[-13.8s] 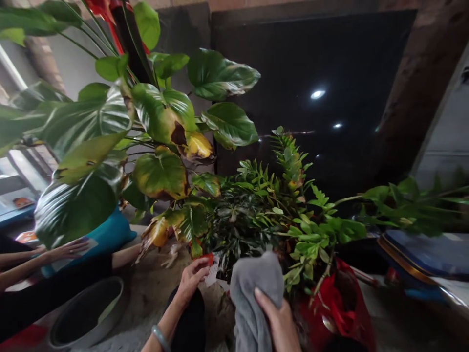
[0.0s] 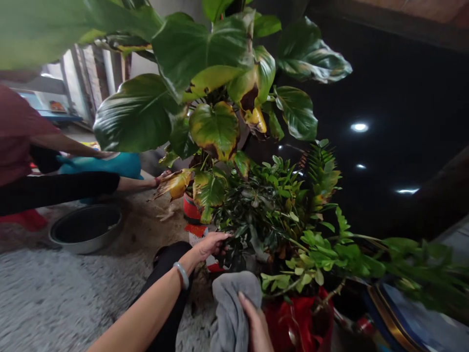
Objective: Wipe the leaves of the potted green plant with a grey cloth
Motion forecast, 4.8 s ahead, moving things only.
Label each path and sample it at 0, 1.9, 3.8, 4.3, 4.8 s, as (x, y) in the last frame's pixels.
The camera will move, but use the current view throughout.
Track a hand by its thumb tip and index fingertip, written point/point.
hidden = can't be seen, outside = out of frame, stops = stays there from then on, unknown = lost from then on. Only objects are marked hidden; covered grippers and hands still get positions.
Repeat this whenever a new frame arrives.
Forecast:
grey cloth: (234, 308) hidden (276, 303) (269, 278) (241, 263)
left hand: (230, 236)/(230, 238) (215, 222)/(215, 234) (249, 273)/(243, 266) (225, 257)/(223, 248) (228, 245)/(230, 246)

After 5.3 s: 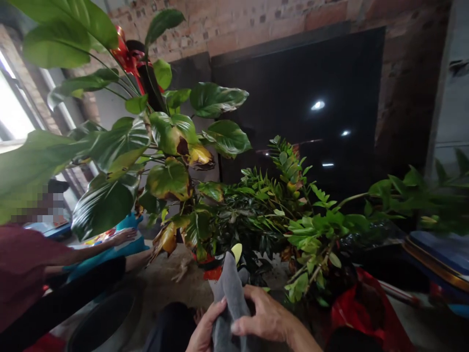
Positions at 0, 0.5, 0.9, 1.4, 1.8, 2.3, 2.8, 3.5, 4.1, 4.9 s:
grey cloth: (230, 305) (192, 294) (210, 292) (211, 304) (220, 279) (212, 271) (217, 275) (230, 312) (228, 312) (230, 305)
left hand: (230, 298)/(236, 292) (195, 273)/(196, 264) (209, 269)/(210, 259) (210, 273)/(210, 267) (217, 264)/(219, 262) (211, 256)/(214, 256) (210, 254)/(216, 252) (229, 295)/(229, 286) (221, 305)/(226, 286) (227, 311)/(231, 293)
right hand: (237, 327)/(226, 302) (249, 252)/(253, 253) (242, 247)/(243, 257) (250, 261)/(251, 272) (250, 262)/(250, 272) (250, 264)/(250, 274) (250, 265)/(249, 275) (253, 264)/(255, 275) (252, 269)/(256, 281) (272, 242)/(272, 251)

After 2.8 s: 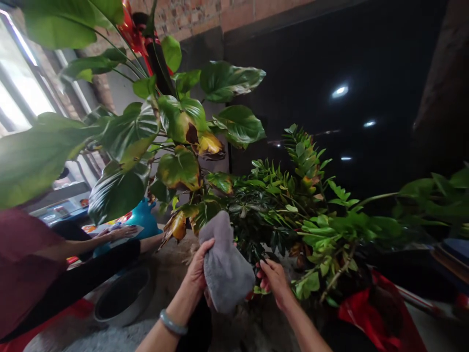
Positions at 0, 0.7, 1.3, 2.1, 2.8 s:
grey cloth: (225, 264) (236, 301) (235, 301) (236, 294) (239, 296)
left hand: (218, 243)/(224, 242) (236, 285)/(236, 275) (228, 294)/(233, 275) (234, 300)/(238, 283) (239, 284)/(248, 266)
right hand: (258, 258)/(256, 267) (261, 257)/(262, 267) (260, 261)/(263, 273) (282, 237)/(281, 245) (273, 260)/(278, 270)

